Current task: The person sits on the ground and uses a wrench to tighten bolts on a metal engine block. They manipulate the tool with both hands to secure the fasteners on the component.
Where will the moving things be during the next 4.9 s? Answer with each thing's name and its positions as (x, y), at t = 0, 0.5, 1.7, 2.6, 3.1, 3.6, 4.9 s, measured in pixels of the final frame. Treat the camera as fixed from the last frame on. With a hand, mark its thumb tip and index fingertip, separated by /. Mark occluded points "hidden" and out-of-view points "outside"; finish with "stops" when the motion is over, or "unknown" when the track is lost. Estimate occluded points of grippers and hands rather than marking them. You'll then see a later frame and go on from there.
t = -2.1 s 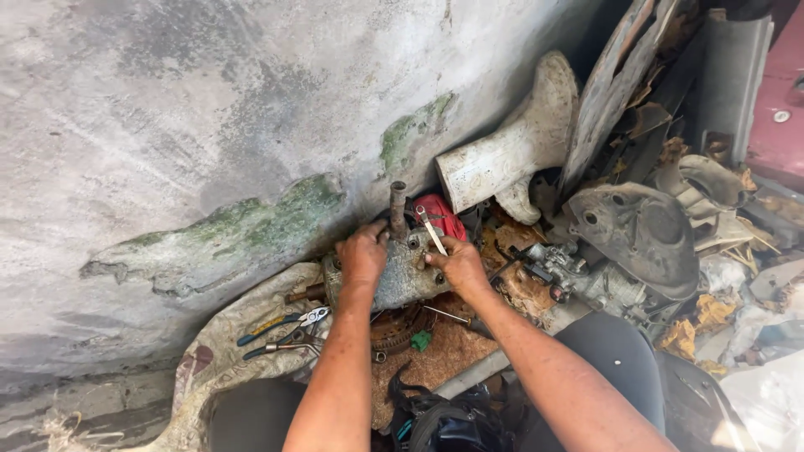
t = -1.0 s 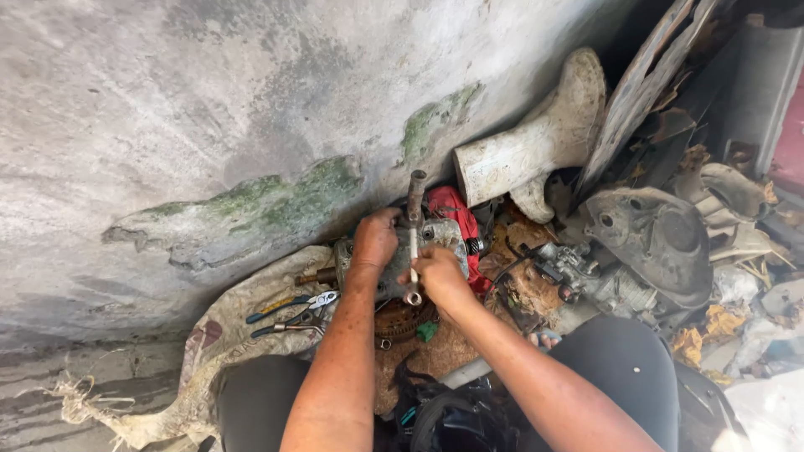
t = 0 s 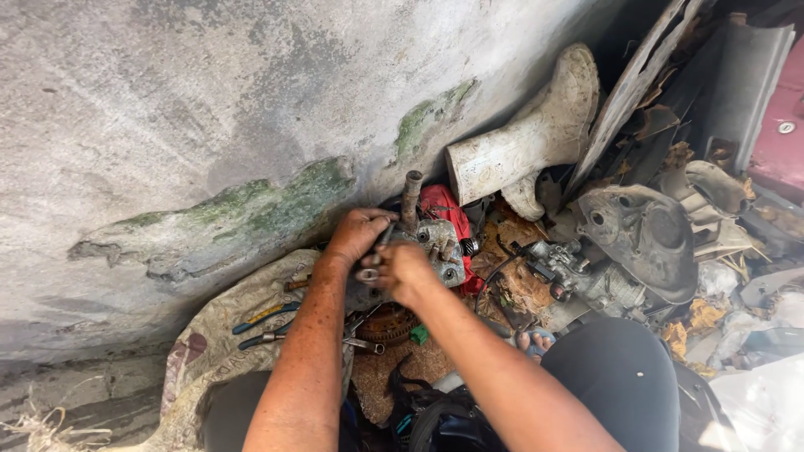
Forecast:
silver ring wrench: (381, 247) (419, 241) (431, 237) (381, 246) (421, 240) (384, 243) (429, 239)
left hand: (388, 220)/(397, 216) (386, 229)/(399, 217) (373, 227)/(399, 218) (372, 227)/(400, 217) (376, 227)/(399, 216) (372, 229)/(400, 216) (386, 248)/(374, 227)
right hand: (382, 247)/(378, 247) (423, 245)/(418, 238) (438, 240)/(434, 235) (373, 257)/(378, 253) (428, 242)/(429, 240) (374, 252)/(381, 254) (428, 247)/(424, 239)

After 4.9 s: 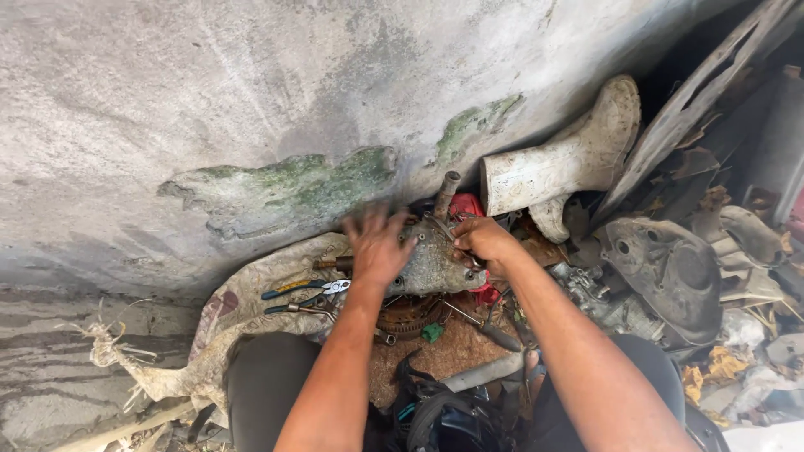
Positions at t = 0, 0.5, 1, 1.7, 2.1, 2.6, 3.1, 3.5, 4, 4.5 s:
silver ring wrench: (452, 237) (433, 256) (433, 254) (469, 217) (476, 212) (474, 211) (472, 205) (474, 196) (473, 251) (453, 259)
left hand: (411, 238)/(402, 217) (390, 240)/(353, 233) (381, 238)/(352, 234) (383, 240)/(354, 234) (384, 241)/(353, 235) (387, 239)/(355, 234) (386, 240)/(354, 234) stops
right hand: (450, 245)/(447, 238) (432, 254)/(428, 254) (435, 248)/(436, 247) (467, 230)/(466, 227) (475, 212)/(475, 210) (470, 214)/(468, 213) (478, 210)/(472, 211) (474, 197)/(472, 200) (460, 236)/(461, 241) (450, 238)/(447, 244)

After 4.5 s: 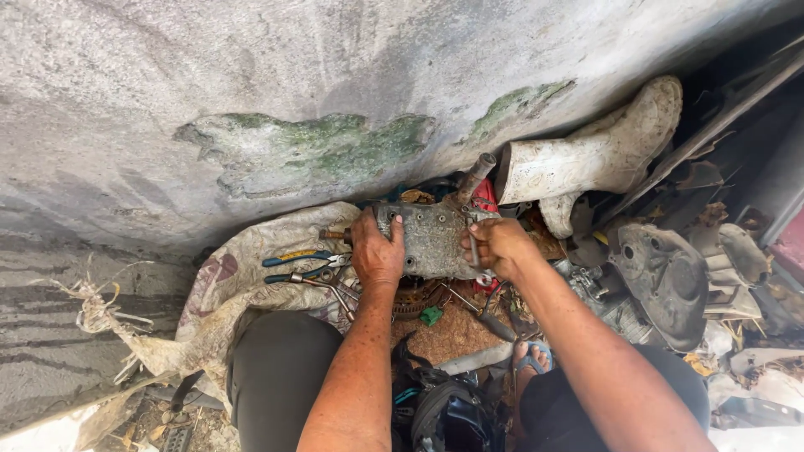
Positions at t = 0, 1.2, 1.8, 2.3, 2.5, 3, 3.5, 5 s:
silver ring wrench: (474, 247) (416, 214) (469, 223) (433, 233) (430, 225) (416, 210) (467, 214) (487, 199)
left hand: (399, 219)/(370, 209) (386, 221)/(369, 209) stops
right hand: (474, 225)/(469, 231) (432, 204)/(428, 204) (464, 212)/(467, 210) (437, 220)/(435, 218) (436, 215)/(433, 213) (431, 198)/(428, 197) (460, 222)/(458, 219) (494, 213)/(487, 202)

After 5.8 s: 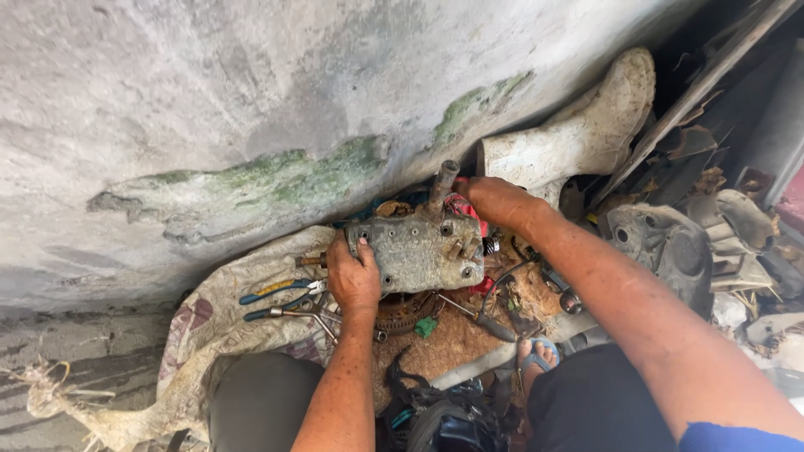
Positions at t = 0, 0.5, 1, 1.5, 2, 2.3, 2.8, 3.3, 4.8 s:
silver ring wrench: (462, 192) (460, 196) (468, 172) (457, 204) (462, 182) (464, 177) (461, 220) (454, 224) (463, 248)
right hand: (481, 203)/(462, 195) (472, 207)/(469, 213) (466, 189)/(472, 187) (453, 220)/(457, 222) (464, 203)/(463, 208) (463, 191)/(467, 193) (455, 237)/(463, 243) stops

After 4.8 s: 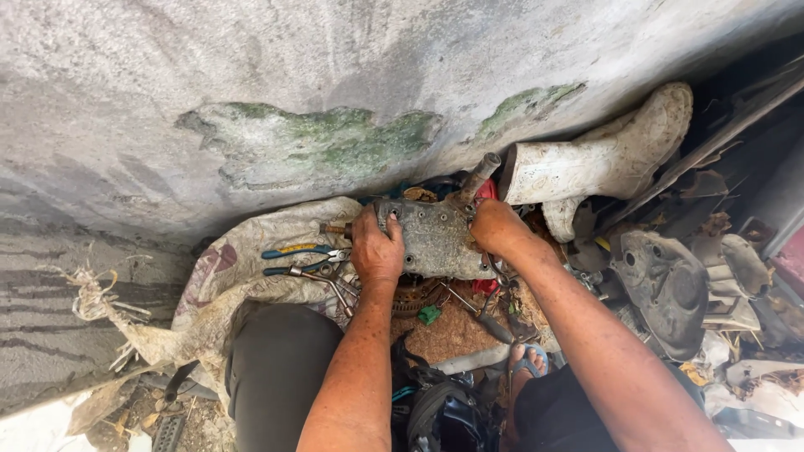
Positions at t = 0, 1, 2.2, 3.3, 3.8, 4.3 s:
silver ring wrench: (484, 245) (493, 204) (494, 204) (490, 233) (497, 198) (474, 250)
right hand: (474, 229)/(480, 242) (501, 213)/(496, 215) (497, 209)/(493, 205) (484, 226)/(481, 223) (491, 211)/(490, 202) (470, 229)/(468, 229)

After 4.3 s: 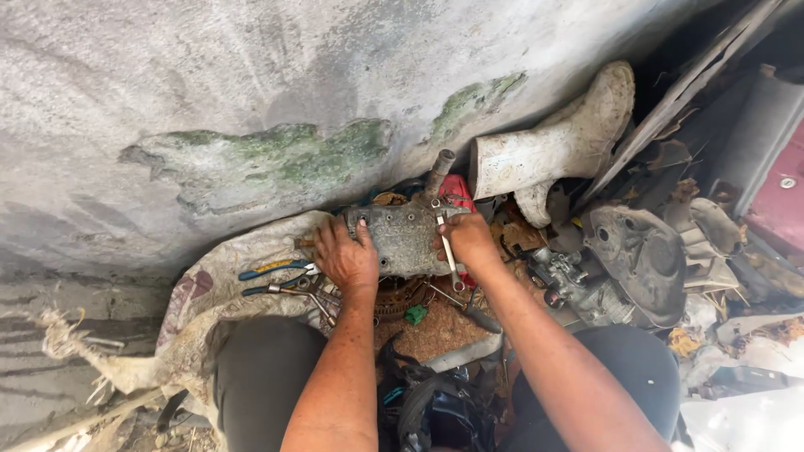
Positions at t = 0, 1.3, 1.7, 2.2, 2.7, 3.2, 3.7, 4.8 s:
silver ring wrench: (447, 246) (467, 193) (433, 223) (402, 219) (451, 200) (388, 231) (378, 212) (401, 216)
left hand: (360, 223)/(340, 218) (395, 282)/(372, 210) (395, 282)/(371, 209) (395, 283)/(371, 210) (396, 280)/(372, 209) (397, 279)/(368, 209) (397, 282)/(360, 214) (397, 281)/(360, 210)
right hand: (440, 226)/(439, 226) (462, 196)/(462, 193) (431, 207)/(432, 210) (407, 205)/(406, 210) (431, 205)/(438, 208) (388, 218)/(393, 218) (382, 204)/(385, 203) (398, 207)/(402, 205)

